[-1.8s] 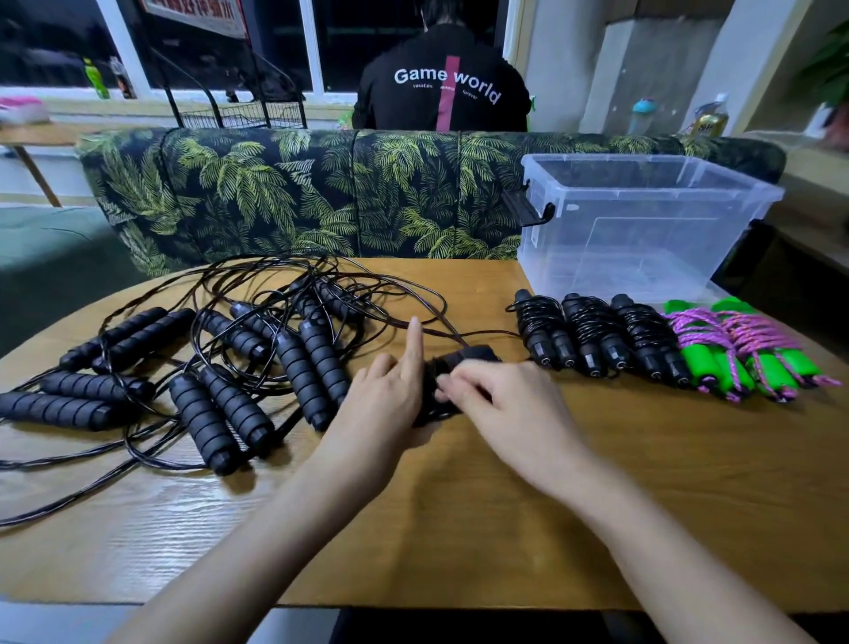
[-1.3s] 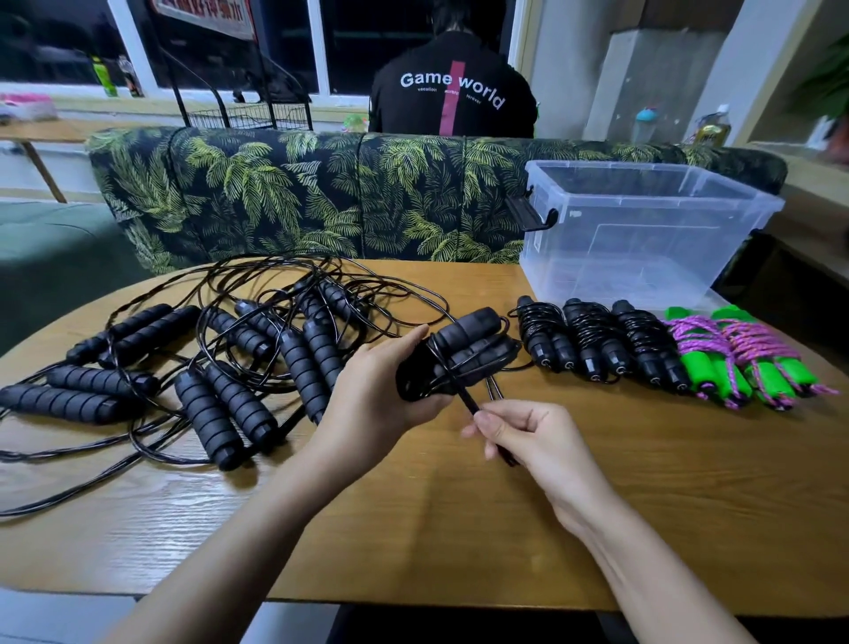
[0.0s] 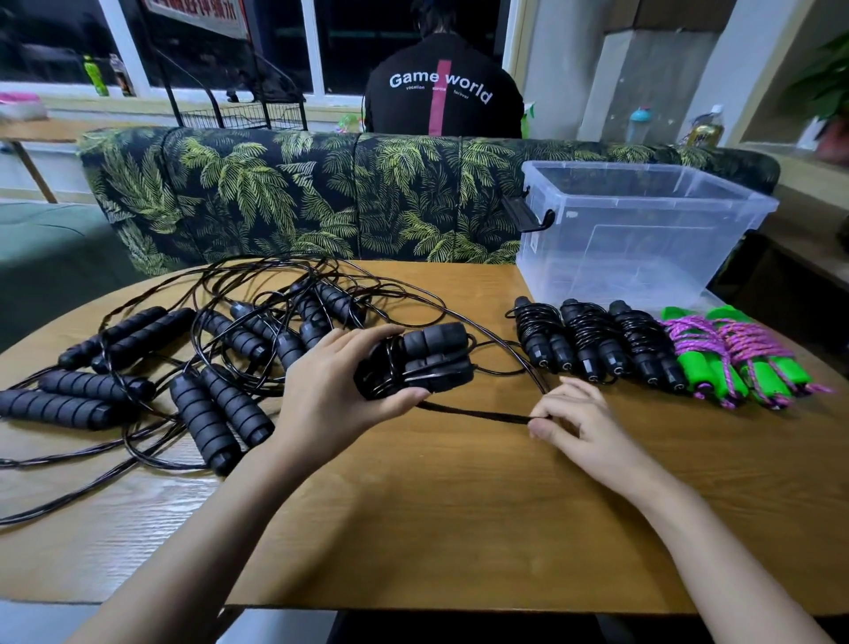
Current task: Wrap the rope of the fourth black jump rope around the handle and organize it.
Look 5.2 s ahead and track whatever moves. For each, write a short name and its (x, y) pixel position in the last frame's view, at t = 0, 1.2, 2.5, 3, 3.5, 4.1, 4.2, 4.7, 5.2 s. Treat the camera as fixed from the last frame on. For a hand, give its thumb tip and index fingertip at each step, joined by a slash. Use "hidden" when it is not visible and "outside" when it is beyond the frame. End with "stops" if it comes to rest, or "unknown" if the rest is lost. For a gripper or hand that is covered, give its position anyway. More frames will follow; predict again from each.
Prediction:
black jump rope with foam handles: (417, 361) (419, 369) (456, 423) (440, 390) (441, 355) (445, 383) (440, 385) (478, 327) (479, 339)
left hand: (432, 386)/(404, 326) (451, 401)/(401, 345) (470, 458)/(447, 377) (464, 430)/(421, 366) (478, 387)/(429, 334) (483, 399)/(436, 370) (482, 401)/(448, 370) (485, 388)/(467, 369) (458, 349)/(468, 340)
right hand: (520, 421)/(530, 440) (467, 453)/(465, 447) (480, 337)/(496, 365) (473, 394)/(478, 421) (453, 411)/(451, 410) (454, 433)/(432, 331) (454, 435)/(426, 356) (490, 348)/(500, 303) (508, 340)/(476, 342)

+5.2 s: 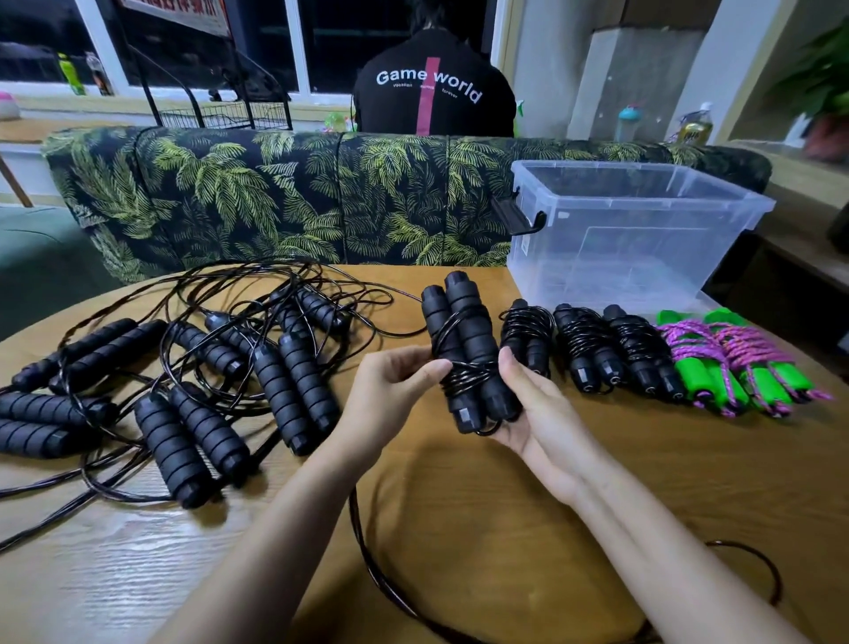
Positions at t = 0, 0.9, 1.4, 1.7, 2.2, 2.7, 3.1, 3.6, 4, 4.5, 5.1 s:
black jump rope with foam handles: (468, 353) (473, 347) (462, 354) (459, 349) (456, 354) (456, 355) (446, 352) (464, 354) (471, 349) (460, 349) (457, 346)
left hand: (446, 364)/(456, 354) (456, 371)/(452, 345) (451, 364)/(444, 323) (456, 359)/(442, 317) (446, 353)/(430, 316) (434, 348)/(424, 319) (434, 347)/(416, 318) (461, 369)/(435, 319) (458, 376)/(439, 318) (439, 356)/(429, 317) (445, 352)/(433, 309)
right hand: (499, 355)/(465, 355) (446, 395)/(491, 317) (450, 393)/(464, 329) (444, 386)/(479, 317) (452, 375)/(477, 318) (466, 368)/(479, 317) (464, 366)/(473, 317) (433, 399)/(481, 320) (455, 391)/(473, 324) (448, 380)/(466, 320) (445, 382)/(482, 314)

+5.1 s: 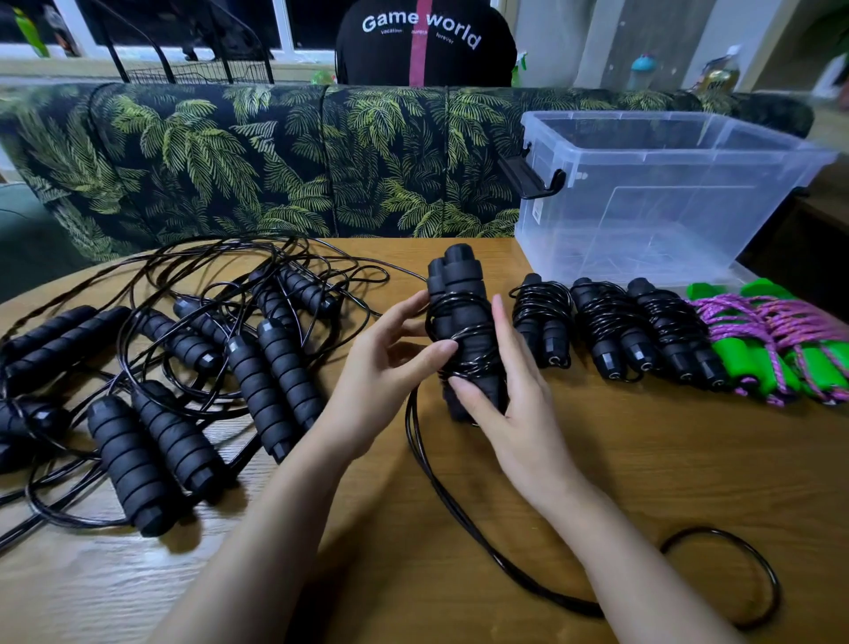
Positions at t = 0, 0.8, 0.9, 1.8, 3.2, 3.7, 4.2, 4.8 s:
black jump rope with foam handles: (466, 335) (462, 348) (459, 347) (478, 342) (496, 333) (496, 339) (459, 347) (465, 351)
left hand: (452, 343)/(435, 290) (440, 344)/(427, 293) (438, 342)/(425, 291) (451, 339)/(437, 299) (448, 339)/(461, 317) (453, 338)/(445, 298) (445, 337)/(439, 306) (439, 340)/(427, 306)
right hand: (452, 377)/(496, 295) (453, 374)/(489, 296) (447, 375)/(488, 293) (454, 393)/(495, 290) (484, 383)/(498, 301) (473, 371)/(510, 289) (460, 377)/(478, 306) (461, 374)/(490, 300)

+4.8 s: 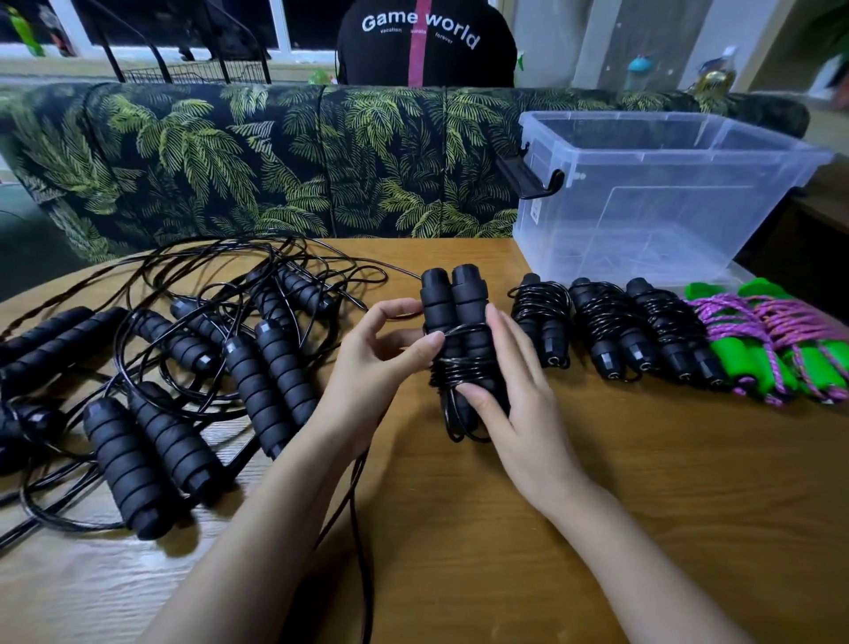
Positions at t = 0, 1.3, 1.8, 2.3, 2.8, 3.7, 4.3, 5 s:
black jump rope with foam handles: (464, 352) (494, 343) (478, 343) (460, 344) (466, 347) (472, 351) (487, 342) (488, 339)
left hand: (438, 340)/(426, 307) (471, 368)/(469, 313) (445, 352)/(434, 297) (455, 339)/(436, 303) (435, 337)/(430, 308) (452, 347)/(429, 309) (483, 371)/(446, 306) (436, 343)/(434, 298)
right hand: (460, 375)/(489, 300) (459, 390)/(518, 307) (446, 400)/(489, 321) (434, 395)/(478, 305) (454, 385)/(490, 305) (445, 392)/(491, 302) (472, 390)/(502, 300) (453, 383)/(509, 293)

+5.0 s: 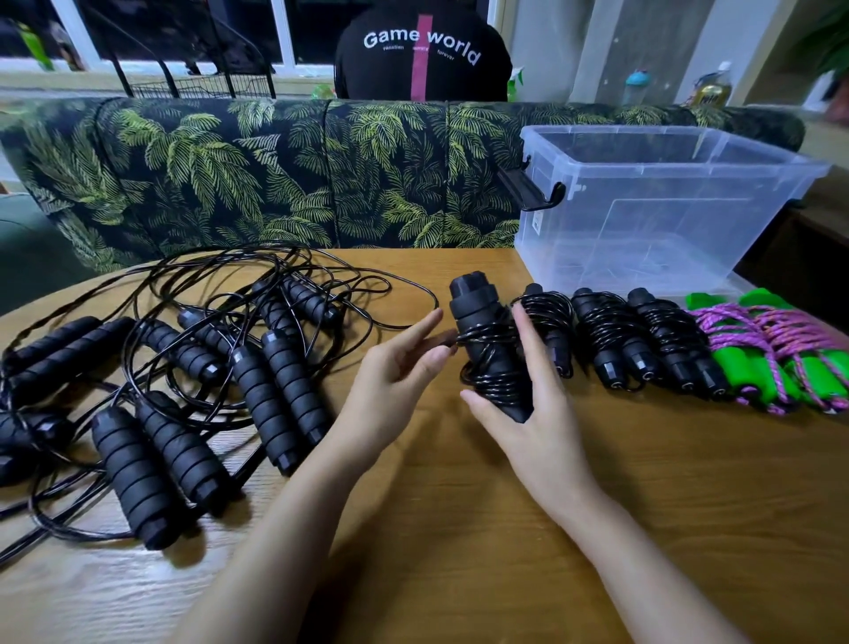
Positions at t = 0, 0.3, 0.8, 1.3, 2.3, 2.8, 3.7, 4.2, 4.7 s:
black jump rope with foam handles: (492, 349) (481, 356) (478, 363) (469, 362) (491, 359) (478, 360) (480, 362) (476, 368) (459, 387)
left hand: (441, 353)/(439, 309) (446, 346)/(453, 317) (452, 352)/(448, 322) (442, 343)/(439, 326) (463, 368)/(465, 327) (445, 355)/(438, 308) (480, 383)/(449, 309) (420, 320)/(421, 372) (427, 321)/(420, 368)
right hand: (458, 392)/(513, 304) (459, 395)/(496, 311) (458, 396)/(500, 309) (462, 392)/(486, 312) (462, 403)/(504, 314) (452, 406)/(485, 321) (460, 404)/(498, 317) (451, 409)/(481, 327) (448, 412)/(469, 324)

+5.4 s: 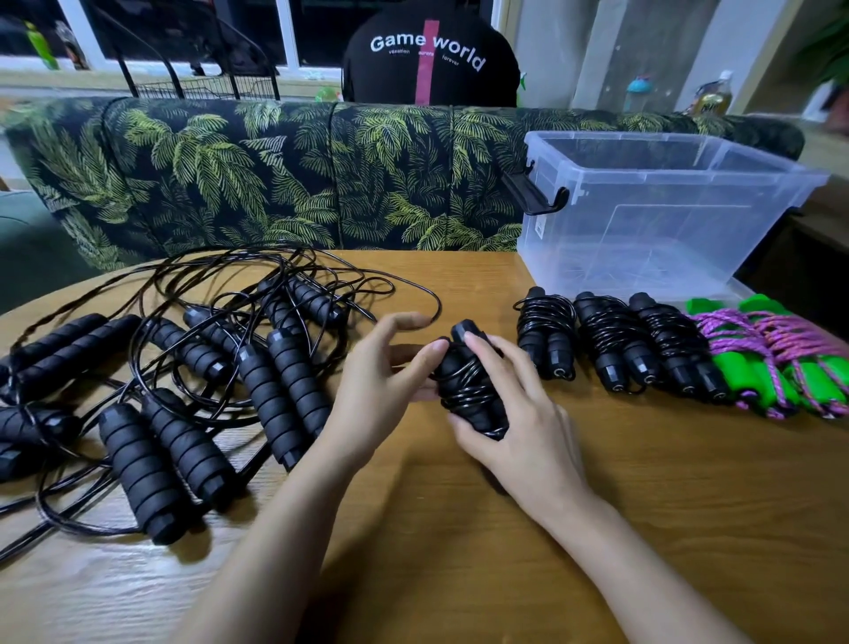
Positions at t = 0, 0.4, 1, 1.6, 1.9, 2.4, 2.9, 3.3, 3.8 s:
black jump rope with foam handles: (471, 389) (471, 391) (470, 400) (476, 398) (484, 383) (682, 287) (735, 301) (749, 305) (761, 296)
bundled black jump rope: (547, 332) (547, 332) (547, 332) (547, 332) (547, 332) (547, 332) (548, 325) (667, 301) (664, 295)
left hand: (439, 347)/(430, 325) (422, 349)/(450, 344) (421, 354)/(439, 347) (428, 367)/(448, 363) (436, 359)/(450, 340) (497, 358)/(503, 321) (562, 365)/(563, 305) (739, 350)/(690, 277) (705, 310)/(665, 269)
right hand: (448, 418)/(466, 331) (453, 425)/(461, 334) (446, 439)/(458, 336) (451, 422)/(463, 347) (449, 426)/(481, 325) (636, 320)/(688, 256) (698, 306)/(728, 274) (751, 301)/(734, 284) (725, 318)/(738, 280)

